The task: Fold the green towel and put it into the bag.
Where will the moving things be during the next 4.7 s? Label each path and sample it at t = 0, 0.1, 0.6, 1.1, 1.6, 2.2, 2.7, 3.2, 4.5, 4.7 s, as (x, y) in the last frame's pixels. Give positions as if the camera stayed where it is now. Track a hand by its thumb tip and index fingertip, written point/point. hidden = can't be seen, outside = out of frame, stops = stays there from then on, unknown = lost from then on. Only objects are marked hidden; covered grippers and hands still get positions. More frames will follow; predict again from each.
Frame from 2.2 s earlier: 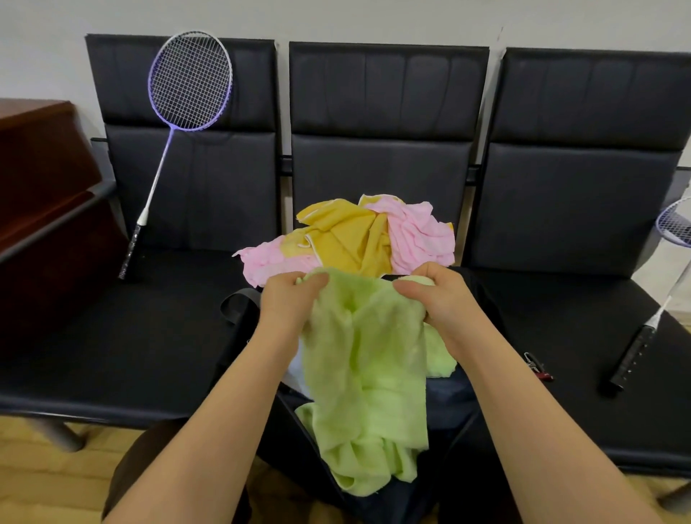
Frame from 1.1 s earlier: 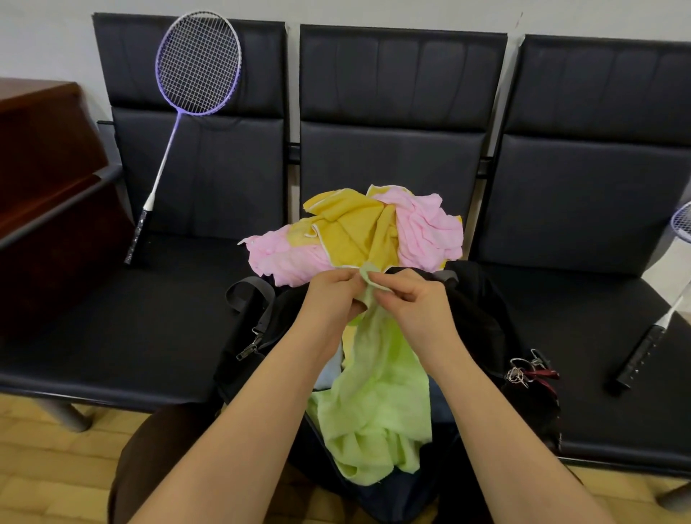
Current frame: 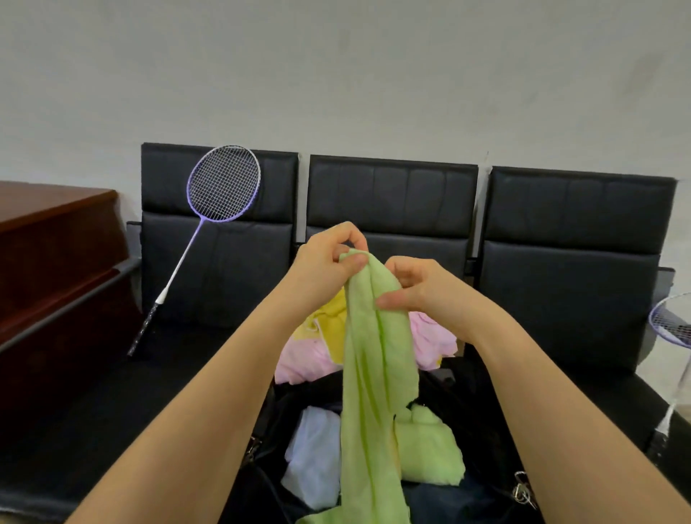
light green towel: (374, 389) (372, 374) (378, 366) (375, 398) (370, 383) (381, 344) (383, 356) (376, 349) (369, 431) (363, 409)
left hand: (363, 259)/(366, 259) (362, 242)/(364, 241) (368, 227)/(379, 226) (368, 248)/(375, 248) (359, 240)/(368, 240) (332, 208)/(326, 192) (386, 211)/(376, 198) (388, 211)/(387, 192) (375, 389)/(378, 376) (376, 328)/(386, 315)
right hand: (375, 306)/(380, 290) (388, 292)/(386, 270) (392, 261)/(388, 250) (391, 273)/(387, 259) (384, 298)/(395, 306) (444, 213)/(432, 216) (393, 207)/(389, 203) (408, 205)/(414, 196) (396, 309)/(378, 316) (409, 294)/(367, 316)

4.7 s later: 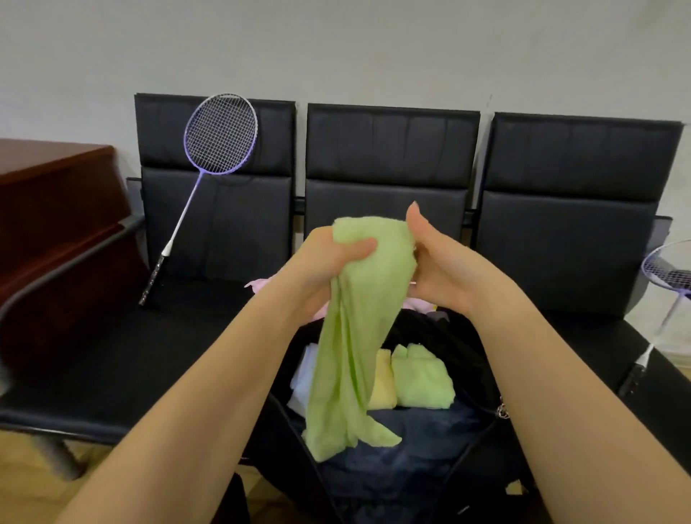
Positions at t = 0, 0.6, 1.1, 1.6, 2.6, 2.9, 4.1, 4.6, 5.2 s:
light green towel: (358, 319) (393, 269) (387, 311) (376, 314) (362, 306) (357, 301) (375, 394) (361, 396) (367, 381)
left hand: (370, 247)/(381, 237) (389, 159)/(387, 165) (382, 211)/(368, 222) (377, 247)/(374, 203) (364, 230)/(355, 194) (361, 227)/(352, 194) (369, 360)/(368, 322) (362, 373)/(354, 313) (363, 323)/(362, 321)
right hand: (401, 208)/(363, 239) (405, 135)/(392, 133) (421, 193)/(402, 191) (405, 191)/(405, 178) (374, 230)/(382, 201) (372, 223)/(377, 223) (373, 330)/(374, 317) (357, 377)/(360, 323) (383, 342)/(369, 335)

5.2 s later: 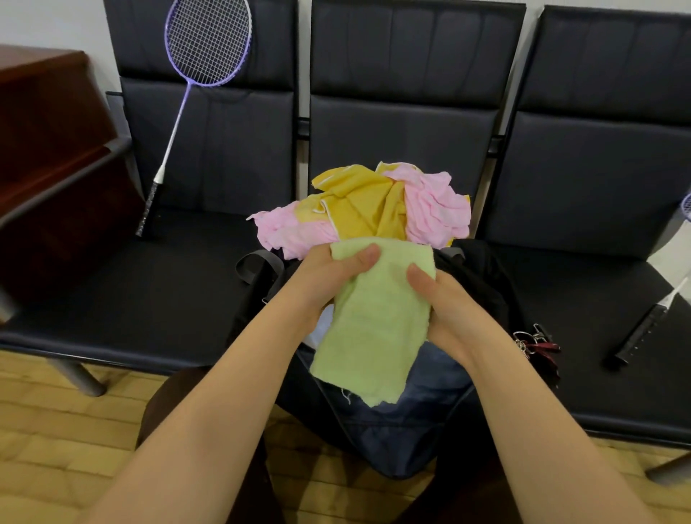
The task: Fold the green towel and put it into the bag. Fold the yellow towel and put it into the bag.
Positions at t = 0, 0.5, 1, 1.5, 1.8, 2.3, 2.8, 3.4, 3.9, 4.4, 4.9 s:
light green towel: (377, 317) (383, 297) (382, 295) (385, 322) (390, 366) (391, 377) (394, 390) (397, 381) stops
left hand: (378, 251)/(377, 249) (359, 266)/(341, 286) (374, 279)/(377, 282) (386, 318)/(381, 311) (389, 327)/(377, 335) (364, 327)/(360, 337) (381, 333)/(376, 331) (370, 292)/(355, 290) (339, 186)/(329, 191) (367, 197)/(367, 205) (359, 189)/(357, 211)
right hand: (401, 271)/(385, 266) (395, 262)/(384, 258) (390, 263)/(376, 271) (395, 294)/(387, 293) (399, 338)/(398, 332) (403, 333)/(405, 330) (402, 341)/(415, 339) (406, 291)/(420, 289) (378, 181)/(385, 190) (375, 195)/(371, 214) (378, 188)/(372, 215)

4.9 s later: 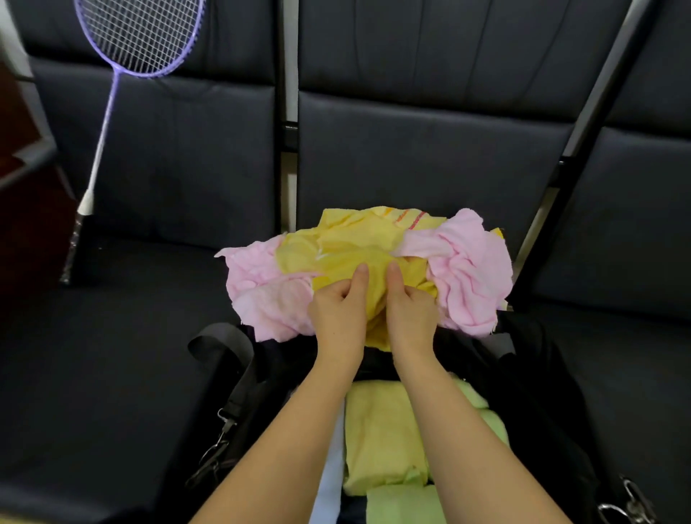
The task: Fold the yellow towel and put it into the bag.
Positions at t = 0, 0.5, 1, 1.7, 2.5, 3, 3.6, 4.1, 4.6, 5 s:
mustard yellow towel with white trim: (375, 290) (356, 363) (369, 362) (335, 333) (285, 409) (308, 415) (351, 309) (331, 367) outside outside
pink towel: (466, 270) (466, 270) (445, 290) (424, 290) (404, 427) (408, 404) (415, 343) (414, 303) (406, 306) (406, 306)
left hand: (365, 266)/(361, 316) (364, 315)/(339, 318) (361, 306)/(358, 304) (315, 261)/(314, 256) (265, 339)/(247, 340) (324, 359)/(278, 340) (332, 289)/(317, 272) (356, 336)/(329, 291) (266, 512)/(314, 456) outside
right hand: (395, 261)/(384, 305) (360, 328)/(351, 317) (397, 281)/(382, 284) (374, 259)/(365, 277) (379, 316)/(352, 347) (369, 356)/(363, 361) (409, 138)/(373, 176) (347, 281)/(342, 313) outside/(336, 482) outside

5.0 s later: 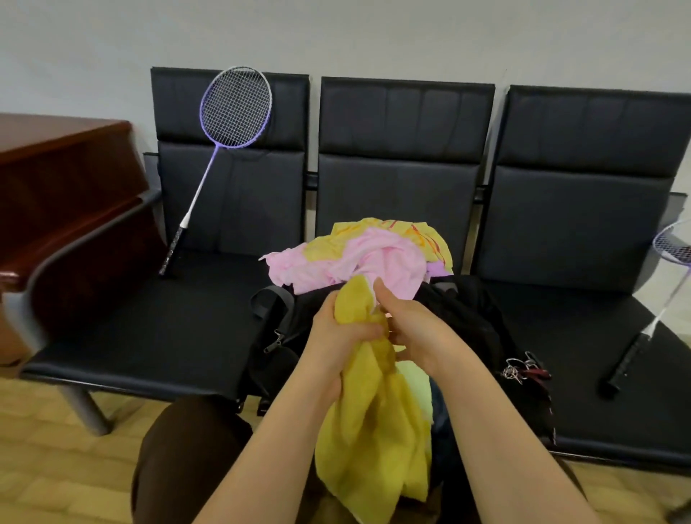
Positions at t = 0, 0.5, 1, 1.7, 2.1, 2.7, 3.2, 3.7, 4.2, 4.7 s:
mustard yellow towel with white trim: (373, 411) (378, 372) (395, 306) (382, 332) (384, 325) (381, 340) (381, 341) (379, 301) (398, 218) (438, 102)
left hand: (389, 334)/(368, 293) (365, 269)/(351, 285) (394, 196)/(382, 217) (384, 254)/(369, 259) (370, 233)/(365, 238) (367, 237)/(350, 227) (372, 239)/(369, 242) (383, 192)/(385, 190) (407, 87)/(410, 85) outside
right hand: (369, 279)/(366, 316) (376, 277)/(388, 275) (389, 230)/(393, 223) (368, 235)/(375, 246) (385, 232)/(386, 248) (382, 241)/(379, 242) (370, 247)/(365, 237) (391, 207)/(389, 190) (422, 130)/(448, 129) outside

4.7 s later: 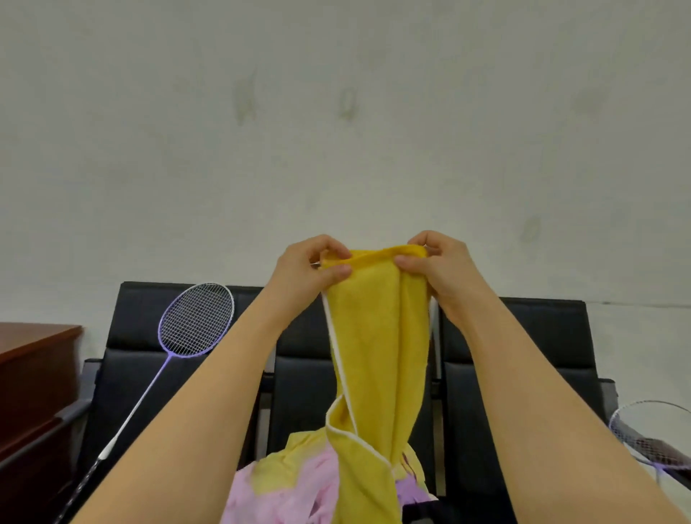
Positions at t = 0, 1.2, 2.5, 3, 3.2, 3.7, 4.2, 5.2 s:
mustard yellow towel with white trim: (376, 389) (369, 400) (358, 361) (380, 329) (381, 352) (394, 523) outside outside
left hand: (349, 267)/(351, 261) (345, 254)/(330, 255) (357, 231)/(328, 216) (350, 163)/(345, 175) (405, 245)/(383, 229) (391, 367)/(385, 357) outside (357, 428)/(329, 372)
right hand: (392, 261)/(404, 255) (398, 260)/(399, 258) (366, 193)/(362, 199) (389, 107)/(385, 122) (392, 137)/(388, 153) (414, 340)/(379, 359) outside (360, 454)/(363, 389)

